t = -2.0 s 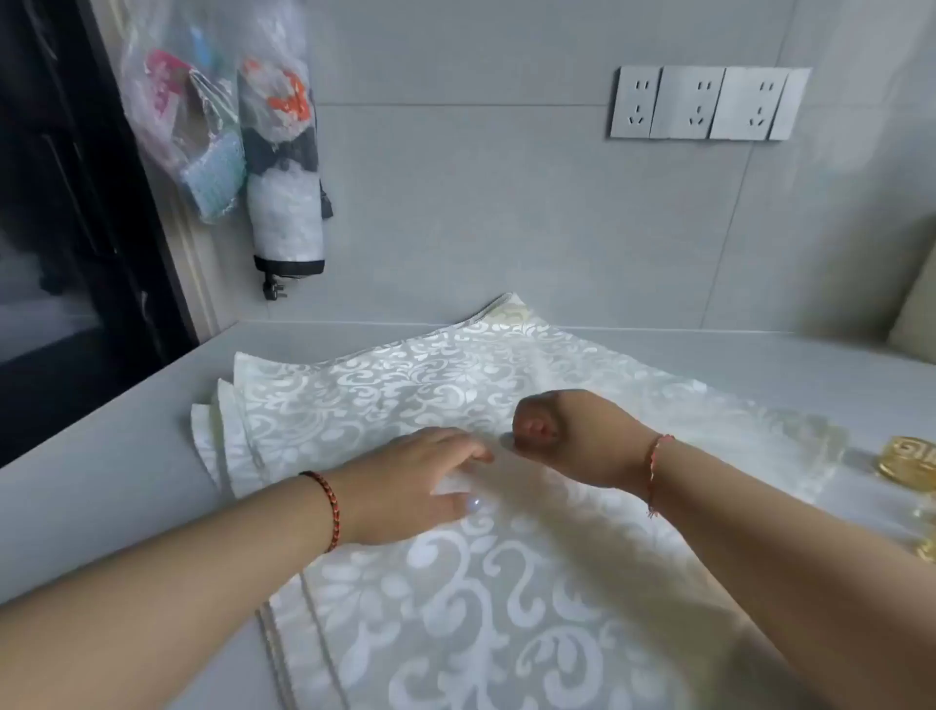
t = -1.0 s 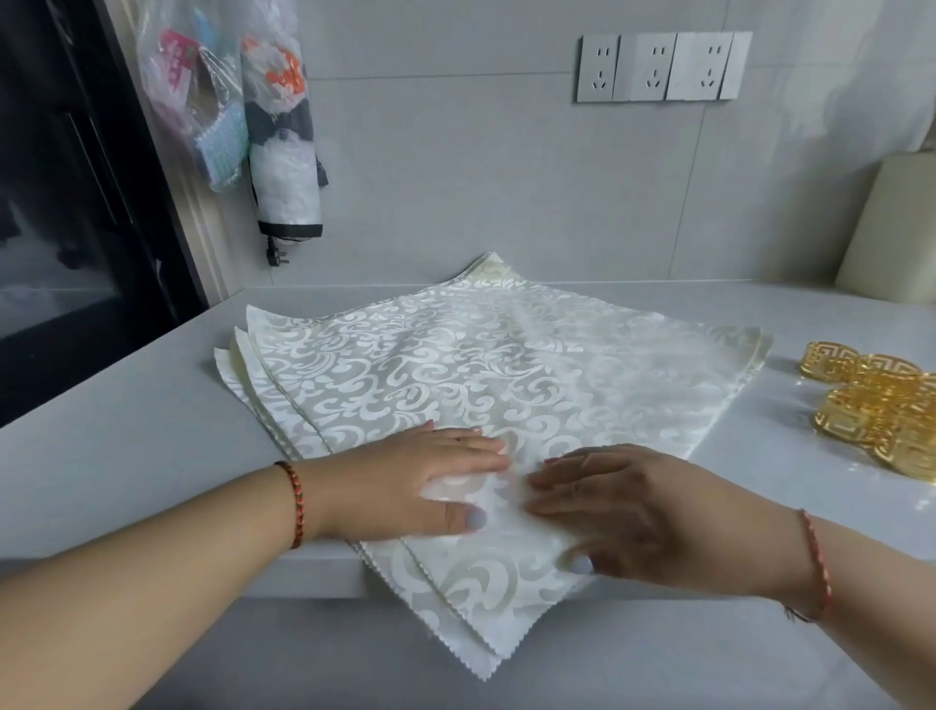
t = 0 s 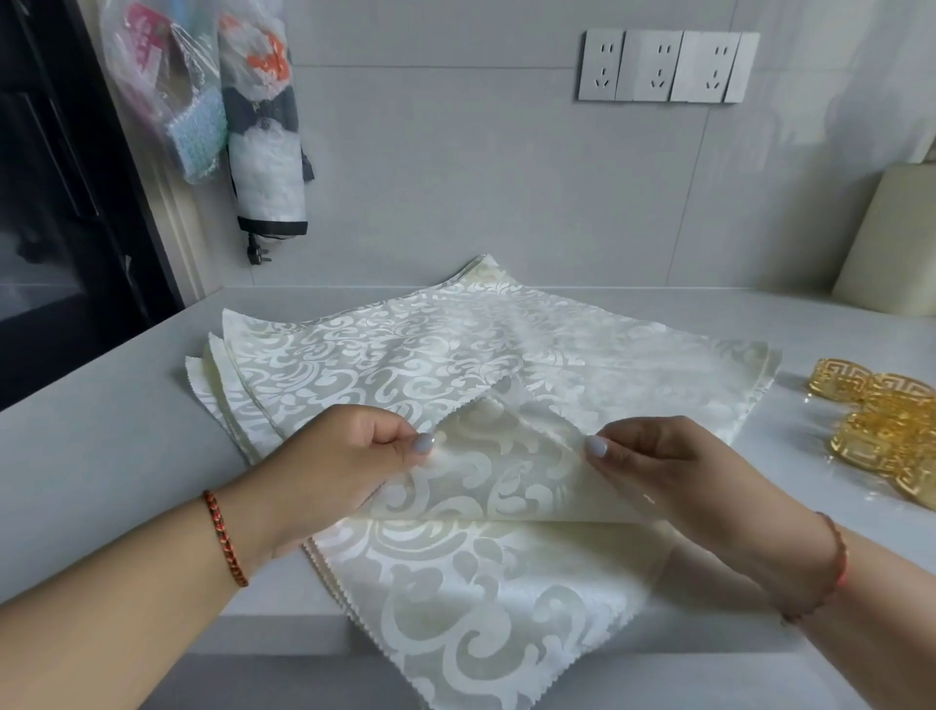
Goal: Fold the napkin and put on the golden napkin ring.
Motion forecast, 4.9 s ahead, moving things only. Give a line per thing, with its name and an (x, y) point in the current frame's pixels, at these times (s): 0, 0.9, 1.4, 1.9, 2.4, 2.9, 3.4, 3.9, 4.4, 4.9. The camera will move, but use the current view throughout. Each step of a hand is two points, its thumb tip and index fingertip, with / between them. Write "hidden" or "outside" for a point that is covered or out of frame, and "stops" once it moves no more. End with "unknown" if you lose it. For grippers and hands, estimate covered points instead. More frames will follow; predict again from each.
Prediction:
cream patterned napkin: (505, 410) (477, 374) (458, 406) (470, 381) (477, 382) stops
left hand: (437, 439)/(424, 474) (391, 552)/(385, 551) (428, 336)/(404, 334) (437, 316)/(425, 315) (444, 310)/(435, 312) (457, 305)/(456, 300) (464, 314)/(453, 309) (462, 319)/(457, 314) (455, 316)/(457, 321) (467, 327)/(460, 321)
right hand: (578, 431)/(640, 484) (647, 450)/(633, 509) (520, 324)/(531, 337) (514, 309)/(523, 318) (498, 309)/(513, 313) (503, 309)/(499, 306) (482, 315)/(489, 307) (487, 319)/(495, 311) (500, 315)/(497, 321) (492, 327)/(500, 317)

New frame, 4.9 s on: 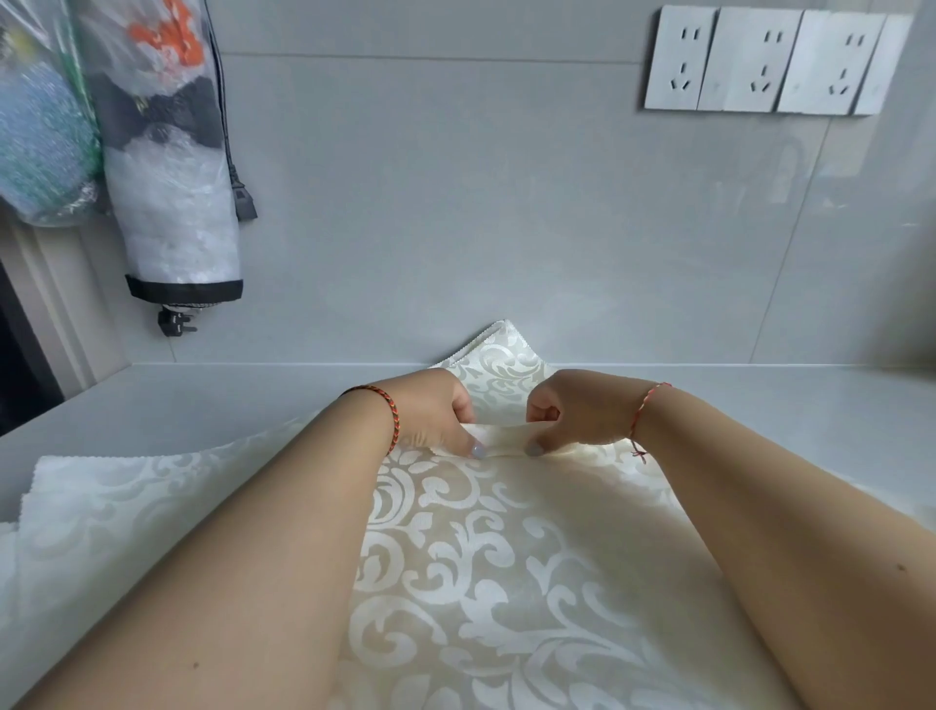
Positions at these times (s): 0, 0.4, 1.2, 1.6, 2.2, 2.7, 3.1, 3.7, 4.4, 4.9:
cream patterned napkin: (505, 556) (509, 571) (506, 580) (502, 597) (507, 585) (516, 613) (513, 594) (529, 638) (526, 640) (530, 647)
left hand: (484, 453)/(472, 440) (458, 465)/(474, 461) (456, 484)/(451, 462) (429, 477)/(450, 494) (446, 509)/(447, 478) (420, 511)/(435, 540) (440, 538)/(448, 498) (430, 574)/(430, 588) (405, 571)/(434, 604) (436, 625)/(439, 615)
right hand: (524, 450)/(538, 436) (555, 451)/(540, 460) (546, 487)/(563, 462) (590, 472)/(560, 485) (568, 504)/(570, 482) (610, 509)/(613, 529) (582, 537)/(577, 501) (618, 558)/(627, 574) (663, 568)/(609, 581) (614, 631)/(604, 573)

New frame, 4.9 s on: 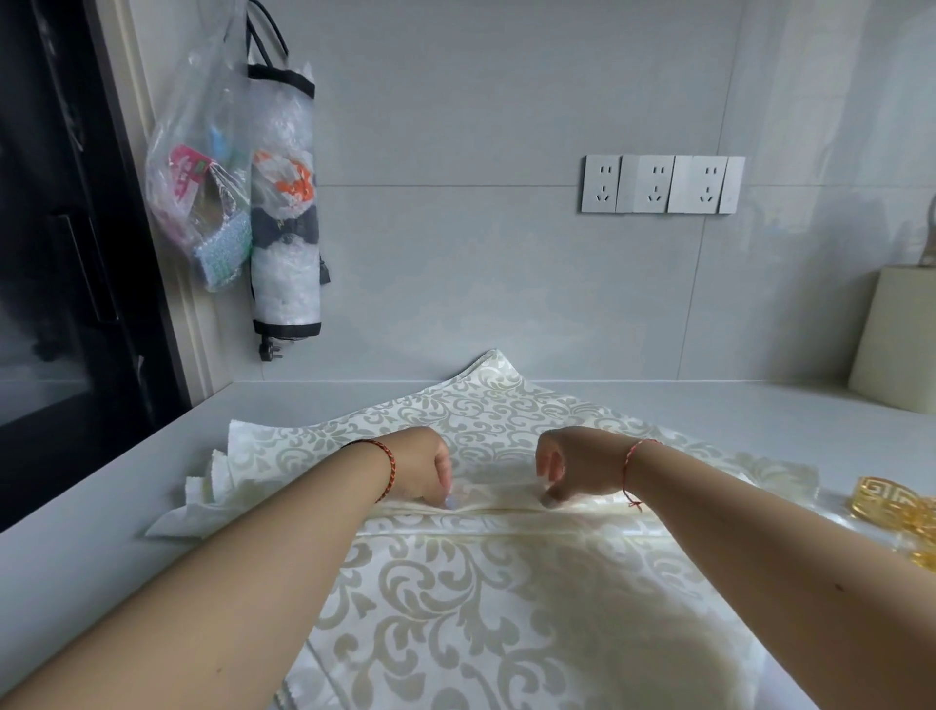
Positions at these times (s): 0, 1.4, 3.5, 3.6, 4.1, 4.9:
cream patterned napkin: (497, 509) (452, 525) (480, 571) (483, 560) (529, 530) (580, 550)
left hand: (449, 498)/(450, 490) (419, 509)/(379, 530) (421, 564)/(378, 558) (436, 535)/(394, 537) (490, 489)/(466, 529) (525, 517)/(524, 527)
right hand: (541, 500)/(540, 478) (482, 542)/(457, 528) (453, 519)/(473, 549) (444, 508)/(459, 536) (525, 498)/(537, 533) (550, 532)/(574, 536)

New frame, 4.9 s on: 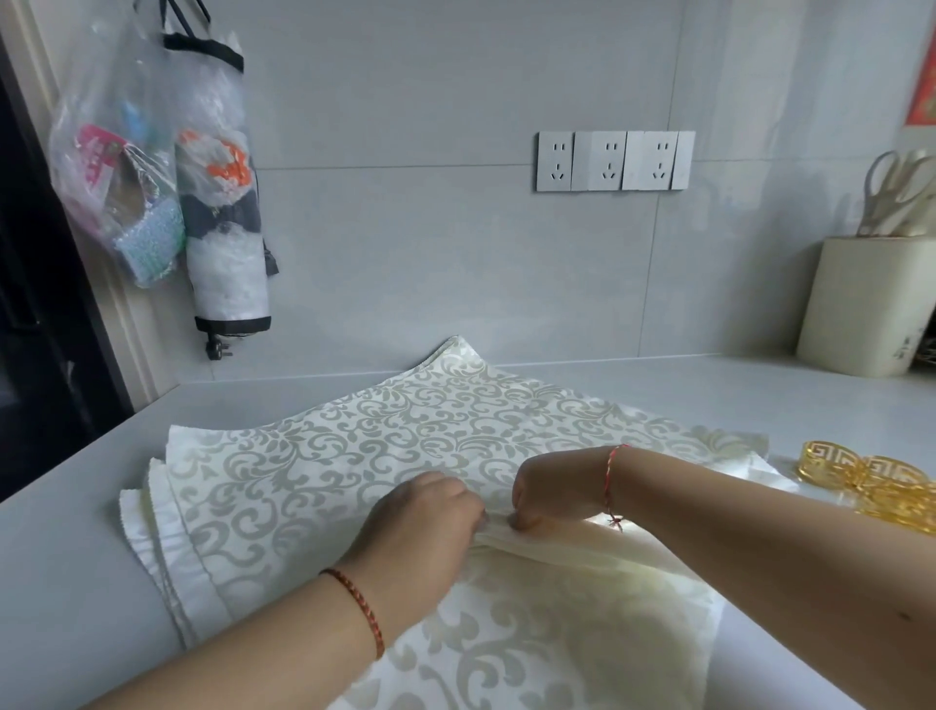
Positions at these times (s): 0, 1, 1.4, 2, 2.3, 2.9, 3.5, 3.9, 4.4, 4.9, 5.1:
cream patterned napkin: (541, 534) (554, 528) (555, 530) (540, 557) (507, 525) (517, 529) (510, 534) (496, 502) (559, 502) (570, 503) (569, 498)
left hand: (484, 506)/(484, 516) (499, 555)/(524, 492) (493, 548)/(521, 491) (472, 515)/(492, 519) (500, 481)/(461, 524) (504, 514)/(482, 515) (497, 534)/(504, 517) (488, 496)/(495, 461) (541, 507)/(565, 497) (552, 516)/(566, 498) (548, 511)/(570, 494)
right hand: (512, 518)/(536, 520) (585, 510)/(611, 502) (611, 497)/(605, 478) (583, 510)/(576, 498) (531, 484)/(547, 496) (519, 493)/(539, 502) (524, 510)/(546, 493) (528, 506)/(525, 474) (571, 458)/(566, 456) (805, 467)/(803, 438) (802, 457)/(793, 441)

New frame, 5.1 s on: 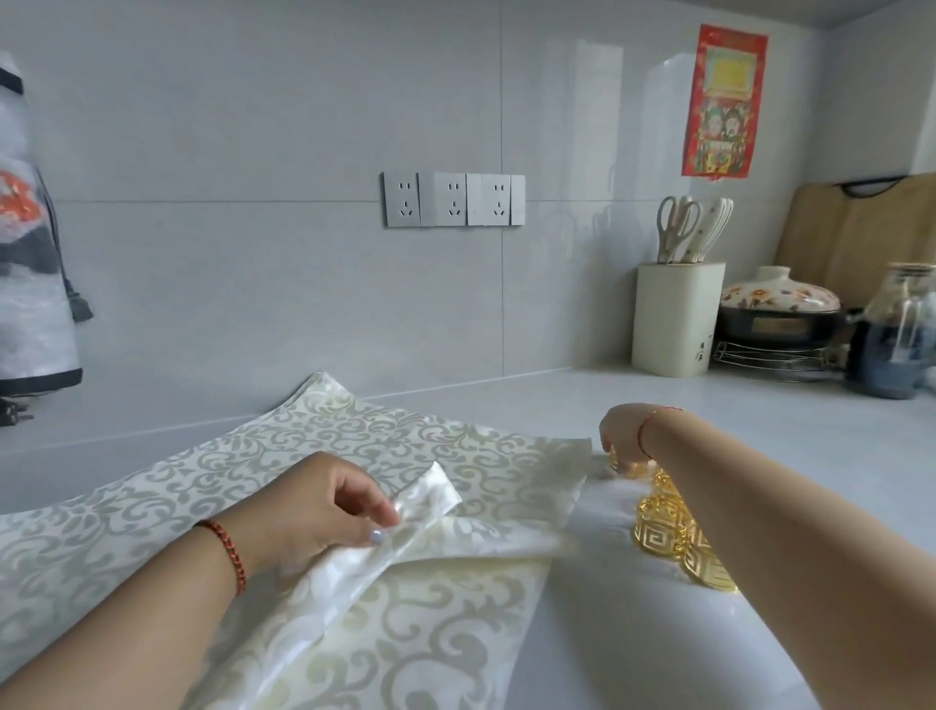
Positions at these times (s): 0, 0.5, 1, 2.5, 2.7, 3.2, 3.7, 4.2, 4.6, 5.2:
cream patterned napkin: (398, 530) (274, 489) (280, 506) (311, 554) (318, 566) (313, 564) (334, 531) (329, 534) (328, 534) (318, 546)
golden napkin ring: (629, 464) (466, 438) (452, 480) (360, 513) (358, 525) (344, 531) (345, 502) (340, 509) (306, 523) (288, 544)
left hand: (379, 546)/(396, 526) (254, 505)/(276, 474) (258, 518)/(281, 489) (289, 567)/(350, 517) (288, 581)/(353, 536) (305, 561)/(340, 520) (303, 540)/(311, 511) (307, 533)/(334, 482) (334, 511)/(292, 543) (314, 542)/(322, 538)
right hand: (616, 456)/(613, 442) (479, 464)/(469, 423) (466, 505)/(457, 461) (372, 545)/(383, 495) (379, 557)/(371, 505) (374, 559)/(363, 506) (367, 484)/(381, 504) (367, 482)/(381, 506) (366, 477)/(379, 499) (356, 500)/(362, 493)

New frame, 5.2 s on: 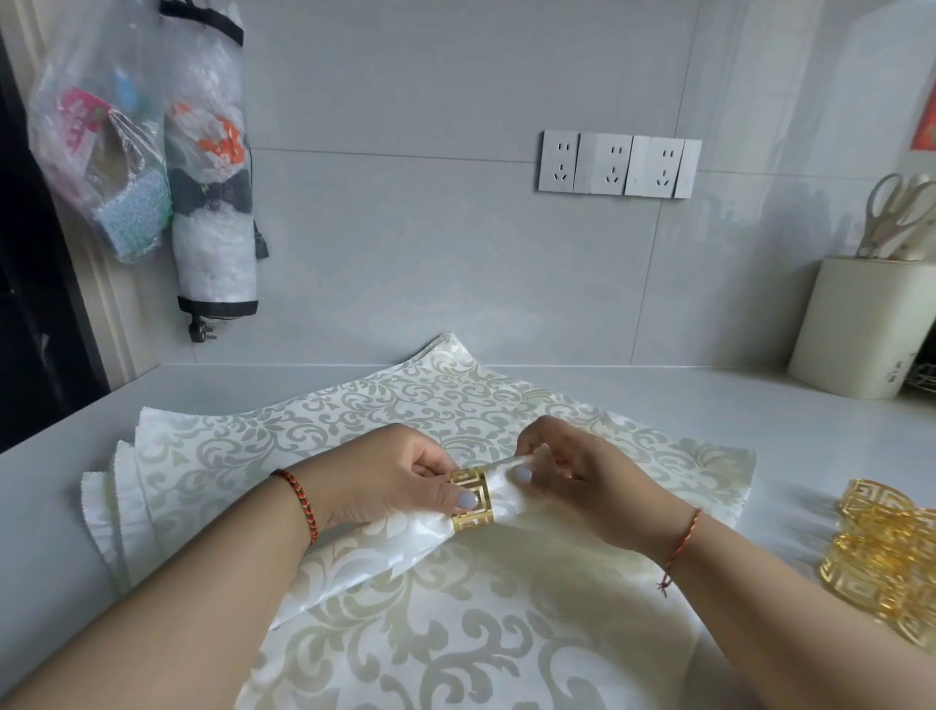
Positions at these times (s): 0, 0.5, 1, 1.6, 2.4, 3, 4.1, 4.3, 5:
cream patterned napkin: (475, 505) (481, 500) (484, 486) (498, 468) (511, 451) (695, 368) (706, 362) (716, 360) (716, 360)
golden napkin ring: (469, 499) (487, 491) (487, 477) (507, 457) (514, 444) (694, 364) (713, 359) stops
left hand: (482, 502)/(475, 497) (446, 473)/(438, 498) (440, 443)/(427, 458) (434, 489)/(446, 437) (465, 459)/(449, 424) (630, 364)/(606, 359) (681, 366)/(666, 356) (679, 359)/(658, 349) (540, 440)/(534, 429)
right hand: (511, 467)/(520, 462) (524, 454)/(540, 460) (531, 452)/(544, 451) (549, 424)/(558, 432) (568, 436)/(560, 419) (749, 365)/(760, 355) (759, 355)/(744, 348) (755, 344)/(745, 340) (575, 424)/(581, 434)

